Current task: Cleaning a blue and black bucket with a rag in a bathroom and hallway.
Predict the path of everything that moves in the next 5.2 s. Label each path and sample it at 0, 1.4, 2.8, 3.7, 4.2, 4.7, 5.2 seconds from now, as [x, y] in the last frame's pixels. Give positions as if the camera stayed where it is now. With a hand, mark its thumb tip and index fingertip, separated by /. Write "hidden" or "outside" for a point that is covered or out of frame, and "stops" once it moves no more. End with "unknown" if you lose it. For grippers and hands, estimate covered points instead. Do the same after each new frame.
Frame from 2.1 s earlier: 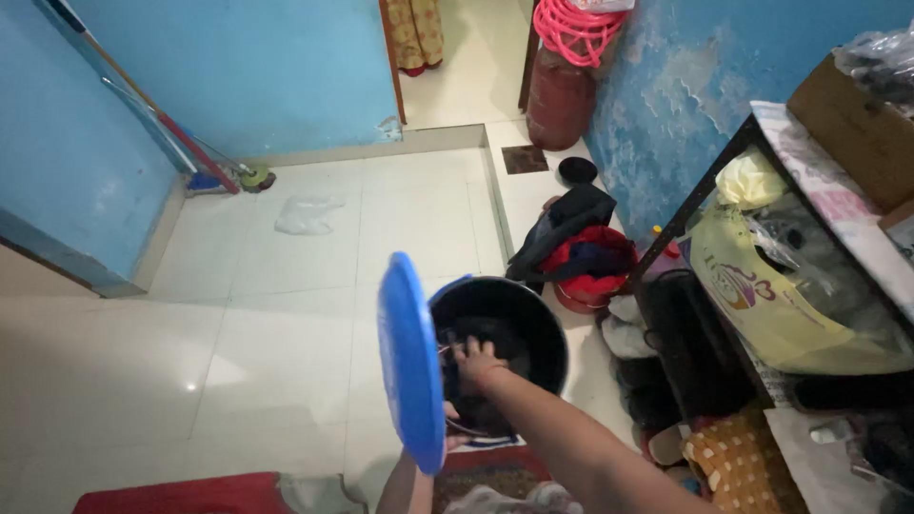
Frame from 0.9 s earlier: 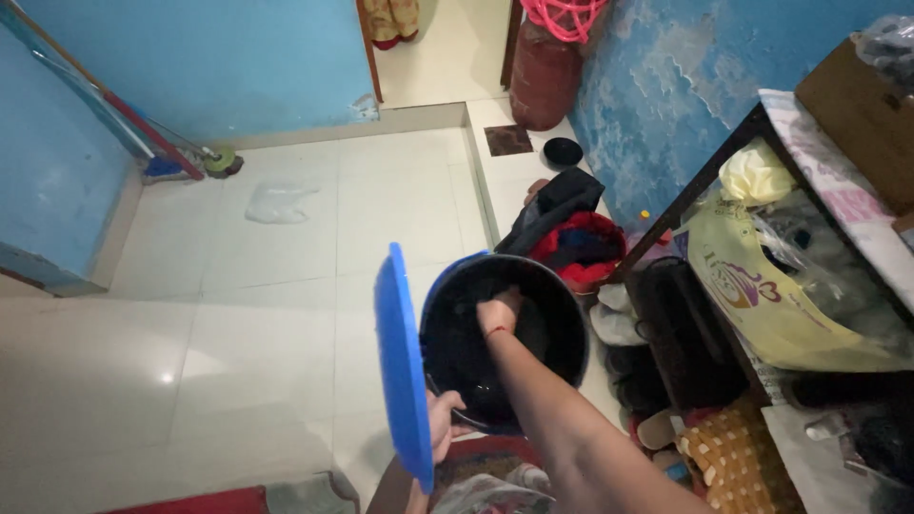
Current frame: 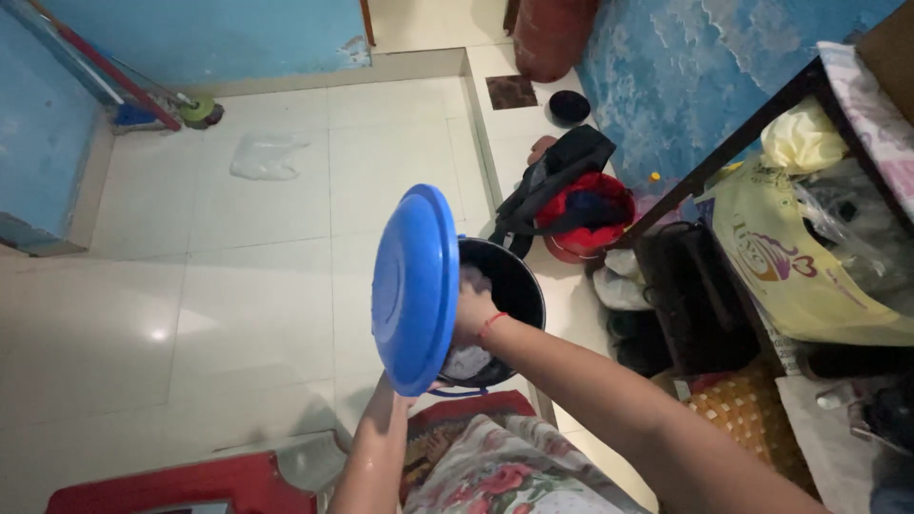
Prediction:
black bucket with blue hinged lid: [464, 307] [413, 402] outside outside outside outside outside
dark grey rag: [471, 321] [413, 398] outside outside outside outside outside
left hand: [439, 357]/[431, 339] [414, 455]/[408, 447] outside outside outside outside outside
right hand: [431, 320]/[425, 294] [420, 416]/[412, 409] outside outside outside outside outside

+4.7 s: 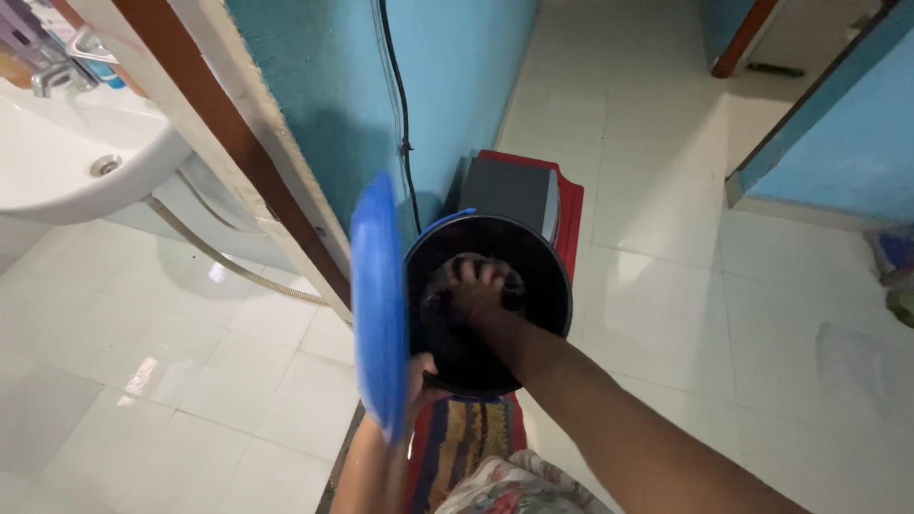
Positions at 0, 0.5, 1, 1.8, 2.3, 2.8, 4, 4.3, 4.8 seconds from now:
black bucket with blue hinged lid: [471, 304] [433, 323] [413, 319] [423, 304] [447, 312] [457, 319] [425, 312] [442, 312] [416, 315]
dark grey rag: [478, 278] [469, 286] [436, 262] [490, 298] [459, 318] [425, 340] [421, 372] [401, 372] [407, 393]
left hand: [441, 362]/[440, 335] [408, 385]/[406, 353] [381, 364]/[386, 368] [400, 358]/[412, 349] [412, 341]/[430, 342] [423, 376]/[433, 364] [372, 335]/[411, 342] [381, 343]/[417, 345] [387, 354]/[400, 356]
right hand: [448, 297]/[449, 267] [455, 321]/[445, 300] [428, 307]/[408, 291] [469, 277]/[423, 280] [416, 312]/[398, 315] [403, 331]/[386, 325] [412, 397]/[414, 385] [393, 396]/[394, 378] [423, 409]/[413, 395]

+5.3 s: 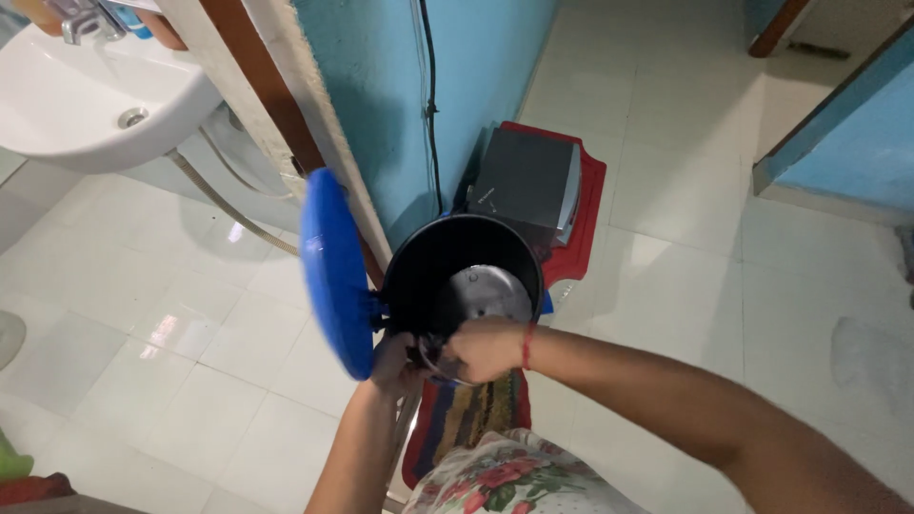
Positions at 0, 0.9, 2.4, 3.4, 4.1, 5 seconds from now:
black bucket with blue hinged lid: [443, 288] [426, 292] [466, 293] [513, 273] [520, 279] [510, 307]
dark grey rag: [437, 357] [496, 250] [510, 284] [528, 249] [525, 267] [505, 310]
left hand: [410, 334]/[422, 339] [399, 342]/[400, 314] [426, 339]/[426, 310] [475, 319]/[477, 300] [482, 318]/[476, 287] [468, 340]/[467, 321]
right hand: [465, 371]/[464, 364] [517, 284]/[522, 277] [477, 299]/[482, 283] [533, 258]/[541, 240] [528, 260]/[543, 264] [509, 312]/[515, 306]

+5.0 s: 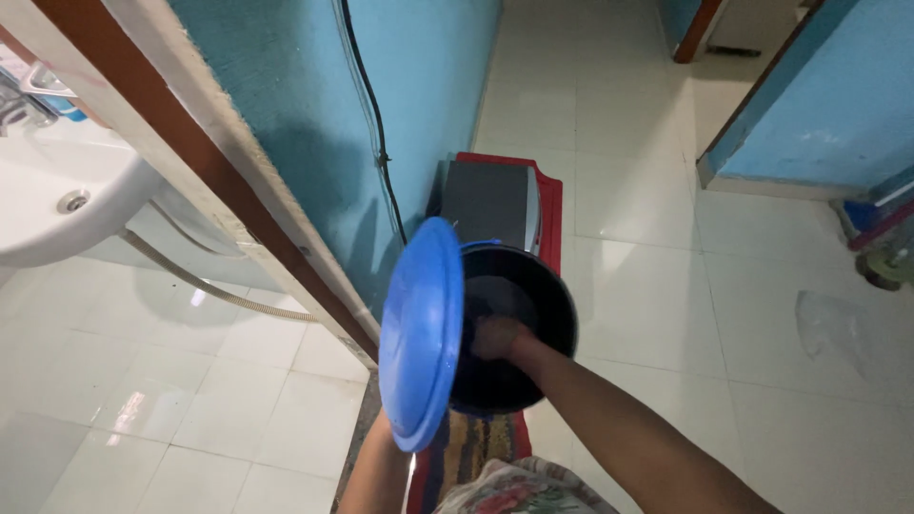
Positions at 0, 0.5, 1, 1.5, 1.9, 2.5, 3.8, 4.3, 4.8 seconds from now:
black bucket with blue hinged lid: [478, 330] [480, 326] [497, 313] [496, 322] [482, 333] [465, 346] [444, 314] [438, 313] [472, 330]
dark grey rag: [474, 334] [590, 331] [609, 323] [588, 328] [581, 329] [562, 321] [501, 307] [486, 287] [499, 299]
left hand: [441, 370]/[438, 350] [440, 358]/[442, 343] [460, 350]/[446, 330] [452, 359]/[438, 344] [430, 359]/[412, 340] [408, 354]/[411, 359] [451, 315]/[440, 324] [448, 317]/[434, 325] [452, 322]/[441, 330]
right hand: [478, 336]/[484, 328] [594, 323]/[588, 322] [630, 303]/[623, 291] [593, 301]/[570, 305] [612, 299]/[573, 298] [545, 301]/[546, 295] [488, 290]/[485, 268] [466, 254]/[465, 230] [463, 259]/[467, 239]

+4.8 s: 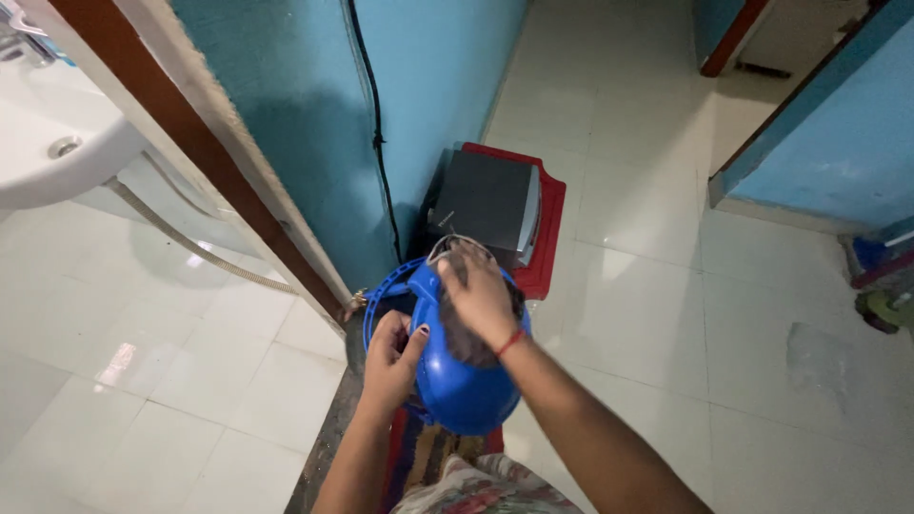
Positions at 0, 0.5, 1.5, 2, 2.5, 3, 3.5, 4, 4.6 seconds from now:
black bucket with blue hinged lid: [443, 340] [429, 303] [447, 296] [438, 316] [441, 312] [462, 357] [445, 344] [423, 299] [447, 332]
dark grey rag: [474, 311] [481, 318] [487, 352] [561, 344] [507, 309] [467, 297] [479, 296] [488, 358] [550, 346]
left hand: [423, 330]/[412, 337] [401, 310]/[401, 320] [390, 296]/[373, 324] [367, 297]/[358, 317] [374, 305]/[373, 325] [409, 322]/[401, 340] [402, 311]/[394, 327] [357, 295]/[361, 310] [363, 305]/[362, 323]
right hand: [440, 267]/[448, 246] [455, 299]/[462, 269] [470, 398]/[449, 373] [573, 314]/[561, 294] [471, 312]/[505, 271] [443, 295]/[451, 270] [468, 271]/[475, 258] [492, 335]/[501, 330] [524, 295]/[528, 282]

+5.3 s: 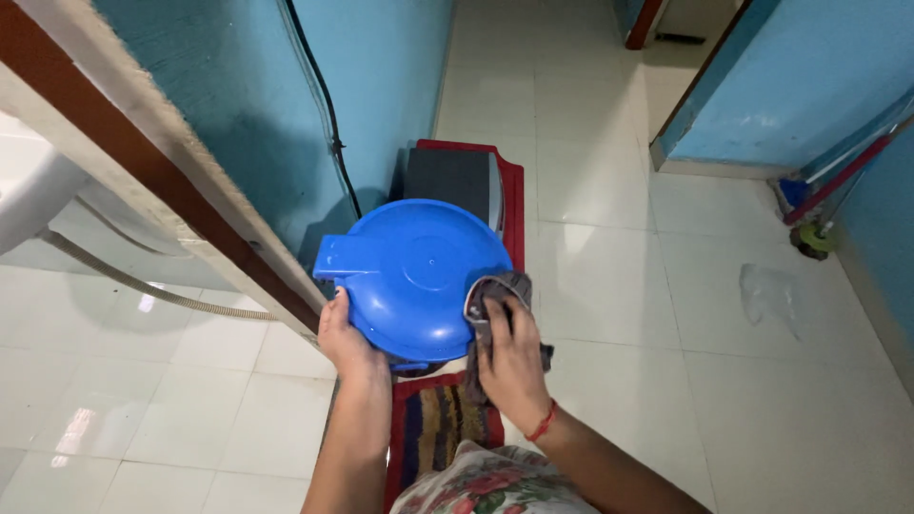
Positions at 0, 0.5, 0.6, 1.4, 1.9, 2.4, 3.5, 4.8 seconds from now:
black bucket with blue hinged lid: [423, 283] [451, 301] [442, 300] [441, 312] [439, 311] [451, 307] [474, 291] [465, 279]
dark grey rag: [497, 317] [428, 315] [426, 327] [543, 342] [561, 349] [549, 363] [558, 347] [570, 351]
left hand: [337, 290]/[349, 295] [344, 310]/[381, 313] [343, 309]/[373, 315] [340, 294]/[359, 294] [340, 306]/[355, 305] [366, 293]/[378, 295] [455, 378]/[435, 286] [418, 360]/[364, 263]
right hand: [481, 339]/[491, 299] [406, 327]/[390, 294] [410, 351]/[390, 324] [532, 288]/[516, 280] [532, 304]/[528, 305] [531, 315]/[522, 322] [553, 302]/[544, 301] [571, 316]/[548, 296]

